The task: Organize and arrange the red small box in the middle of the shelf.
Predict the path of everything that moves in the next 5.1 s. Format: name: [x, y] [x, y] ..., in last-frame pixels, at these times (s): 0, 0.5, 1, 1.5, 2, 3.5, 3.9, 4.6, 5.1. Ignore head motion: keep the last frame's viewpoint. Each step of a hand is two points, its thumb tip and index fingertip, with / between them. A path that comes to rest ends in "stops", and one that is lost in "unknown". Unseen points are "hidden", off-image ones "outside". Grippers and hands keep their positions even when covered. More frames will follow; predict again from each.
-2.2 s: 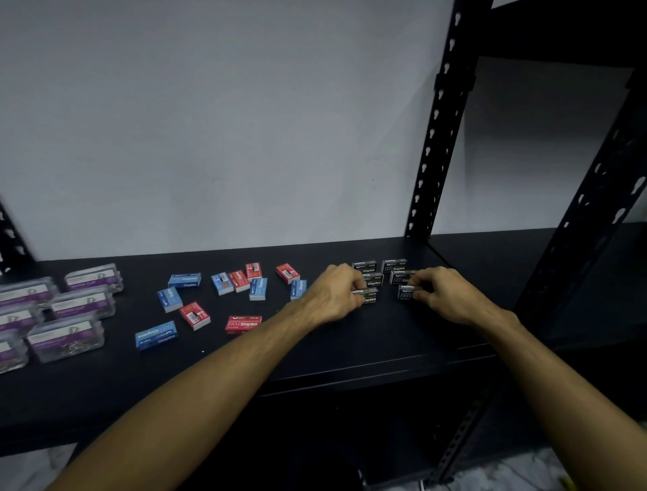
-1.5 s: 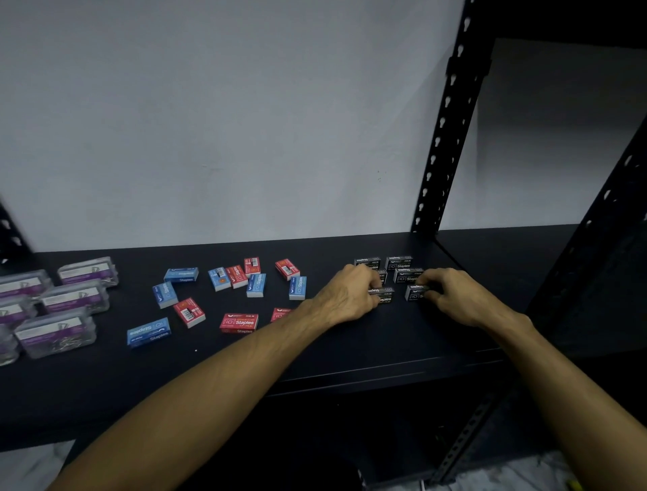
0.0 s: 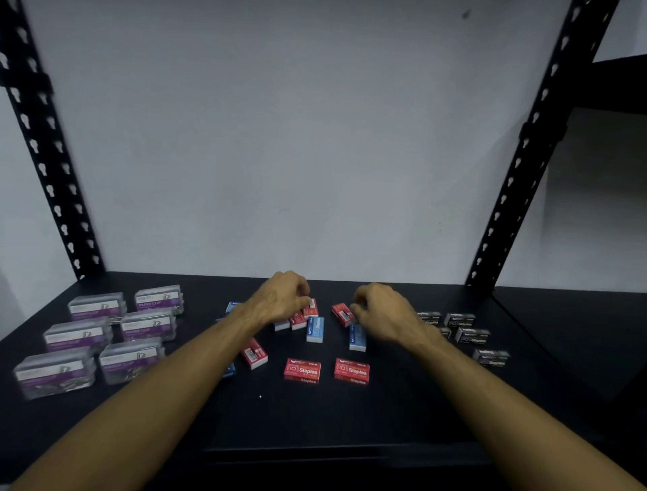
small red staple box: [310, 308] [316, 303] [314, 300] [309, 303] [310, 303] [351, 312] stops
small red staple box: [344, 314] [342, 311] [346, 311] [346, 313] [348, 322] [379, 314] [380, 314] [384, 317] [384, 317]
left hand: [309, 299]/[306, 294] [321, 311]/[314, 301] [311, 299]/[314, 296] [308, 293]/[313, 291] [306, 297]/[313, 291] [346, 310]/[351, 303] [349, 309]/[353, 302] [333, 295]/[334, 280] [296, 293]/[298, 282]
right hand: [349, 303]/[354, 304] [337, 308]/[351, 317] [345, 315]/[349, 305] [350, 318]/[349, 312] [360, 305]/[352, 301] [387, 316]/[381, 310] [388, 315]/[381, 307] [385, 309]/[381, 293] [363, 303]/[363, 296]

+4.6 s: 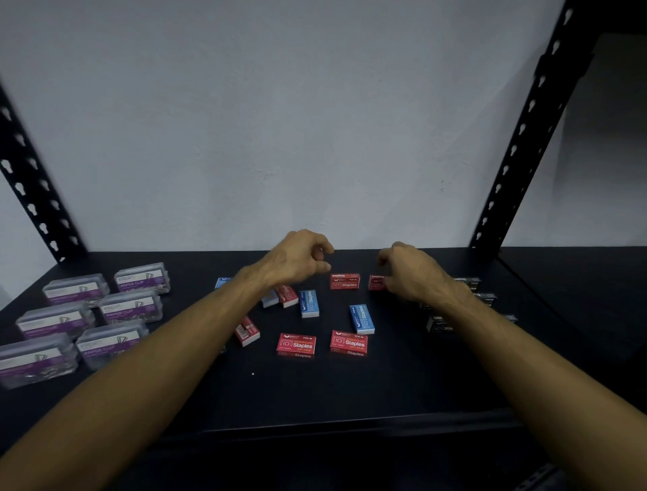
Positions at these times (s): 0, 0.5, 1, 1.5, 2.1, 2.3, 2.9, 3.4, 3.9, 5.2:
small red staple box: [286, 296] [286, 296] [286, 295] [285, 294] [277, 301] [274, 312] [300, 315] [308, 318] [300, 320] [349, 295]
small red staple box: [349, 343] [349, 343] [341, 341] [346, 342] [343, 346] [342, 347] [346, 347] [347, 348] [351, 351] [379, 296]
left hand: [327, 265]/[328, 249] [287, 265]/[289, 253] [291, 299]/[294, 279] [294, 312]/[297, 282] [286, 314]/[292, 299] [278, 314]/[289, 299] [298, 314]/[312, 298] [301, 322]/[302, 308] [296, 323]/[305, 314] [345, 297]/[353, 286]
right hand: [384, 277]/[380, 261] [359, 272]/[359, 264] [335, 338]/[334, 323] [339, 354]/[336, 330] [335, 363]/[337, 340] [336, 361]/[336, 343] [348, 357]/[338, 342] [352, 358]/[345, 347] [355, 356]/[344, 345] [392, 294]/[380, 289]

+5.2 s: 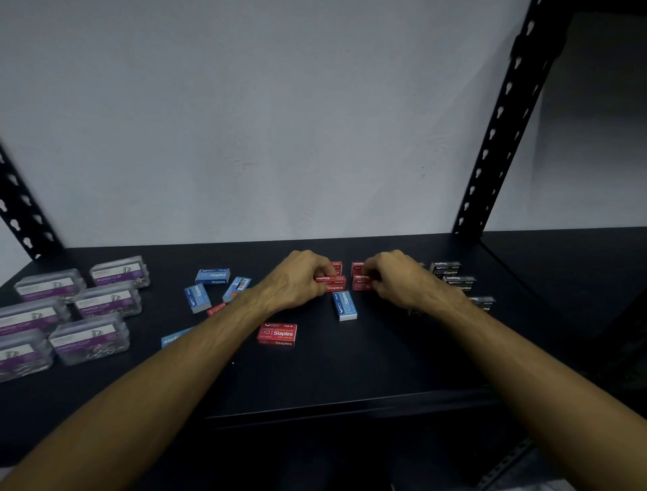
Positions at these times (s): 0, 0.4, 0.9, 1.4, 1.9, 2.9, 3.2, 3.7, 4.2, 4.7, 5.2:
small blue staple box: [288, 295] [288, 295] [289, 296] [288, 290] [282, 291] [272, 295] [272, 296] [273, 294] [273, 285] [259, 250] [259, 266]
small blue staple box: [345, 305] [345, 305] [340, 308] [341, 305] [341, 306] [340, 309] [341, 309] [336, 312] [324, 310] [286, 251] [283, 265]
left hand: [327, 285]/[335, 273] [313, 267]/[316, 254] [300, 275]/[287, 275] [296, 291]/[287, 278] [281, 298]/[293, 272] [265, 301]/[278, 286] [266, 300]/[279, 284] [267, 299]/[279, 284] [270, 286]/[277, 275] [254, 255]/[260, 246] [253, 268]/[260, 261]
right hand: [374, 280]/[362, 276] [370, 277]/[365, 267] [341, 286]/[354, 300] [342, 304]/[356, 312] [343, 311]/[350, 306] [341, 311]/[341, 309] [335, 317]/[342, 315] [340, 321]/[335, 312] [323, 308]/[320, 305] [295, 252]/[290, 248] [292, 262]/[285, 259]

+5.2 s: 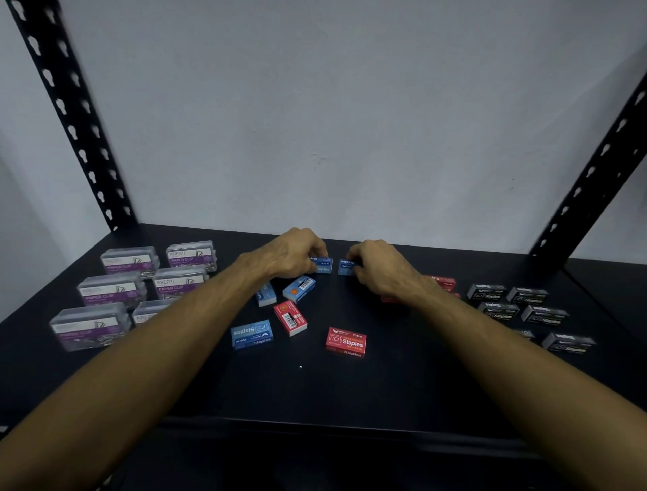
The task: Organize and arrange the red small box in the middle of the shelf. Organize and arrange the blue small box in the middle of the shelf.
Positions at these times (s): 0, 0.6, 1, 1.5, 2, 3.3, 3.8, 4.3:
small red staple box: [290, 318] [290, 318] [297, 315] [306, 317] [302, 310] [396, 315] [408, 321] [407, 321]
small red staple box: [346, 342] [346, 342] [346, 342] [344, 342] [349, 344] [450, 322] [450, 327] [451, 328]
left hand: [316, 267]/[323, 260] [316, 261]/[317, 246] [293, 319]/[308, 304] [303, 327]/[311, 321] [302, 307]/[310, 304] [390, 312]/[396, 301] [398, 317]/[406, 305] [391, 306]/[391, 288]
right hand: [358, 266]/[350, 262] [348, 267]/[345, 256] [341, 322]/[341, 306] [351, 345]/[351, 325] [354, 353]/[354, 331] [466, 319]/[453, 320] [461, 321]/[447, 316] [453, 317]/[450, 305]

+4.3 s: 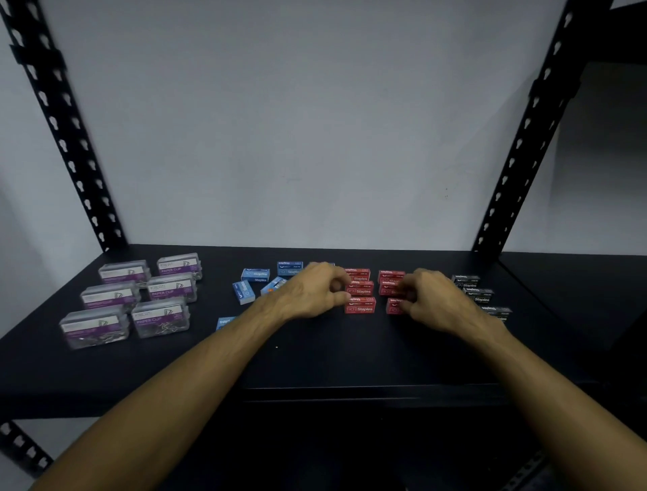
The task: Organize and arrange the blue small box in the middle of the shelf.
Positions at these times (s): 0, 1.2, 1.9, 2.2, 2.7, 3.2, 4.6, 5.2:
small blue staple box: [255, 274] [258, 274] [255, 273] [255, 273] [254, 277] [277, 276] [285, 282] [285, 282]
small blue staple box: [272, 286] [269, 289] [275, 299] [279, 296] [281, 298] [311, 273] hidden [313, 282]
left hand: [350, 294]/[350, 281] [257, 277]/[257, 269] [253, 278]/[254, 267] [251, 275]/[258, 266] [251, 278]/[255, 275] [277, 278]/[281, 274] [245, 283]/[253, 275] [241, 305]/[246, 294]
right hand: [401, 300]/[399, 291] [284, 290]/[268, 277] [282, 296]/[280, 297] [289, 285]/[282, 290] [289, 301]/[285, 297] [324, 275]/[319, 273] [294, 283]/[292, 270] [238, 322]/[242, 314]

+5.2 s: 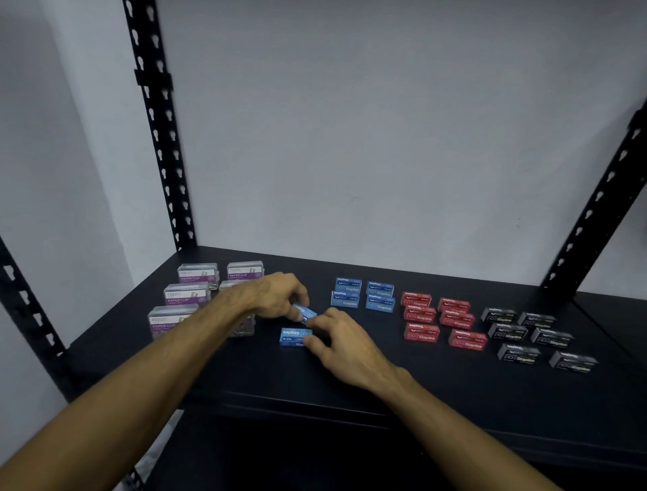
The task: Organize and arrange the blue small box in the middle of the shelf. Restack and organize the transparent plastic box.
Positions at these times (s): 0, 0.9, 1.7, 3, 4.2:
small blue staple box: [304, 313] [304, 318] [341, 320] [347, 317] [337, 320]
small blue staple box: [295, 337] [329, 345] [366, 330] [375, 320] [378, 322]
clear plastic paper clip box: [241, 325] [241, 325] [241, 325] [241, 325] [215, 323]
left hand: [302, 317]/[306, 307] [304, 325]/[306, 316] [340, 326]/[349, 308] [347, 317]/[352, 299] [173, 324]/[176, 299]
right hand: [303, 335]/[304, 327] [336, 349]/[337, 343] [367, 336]/[379, 340] [376, 315]/[372, 296] [227, 317]/[224, 295]

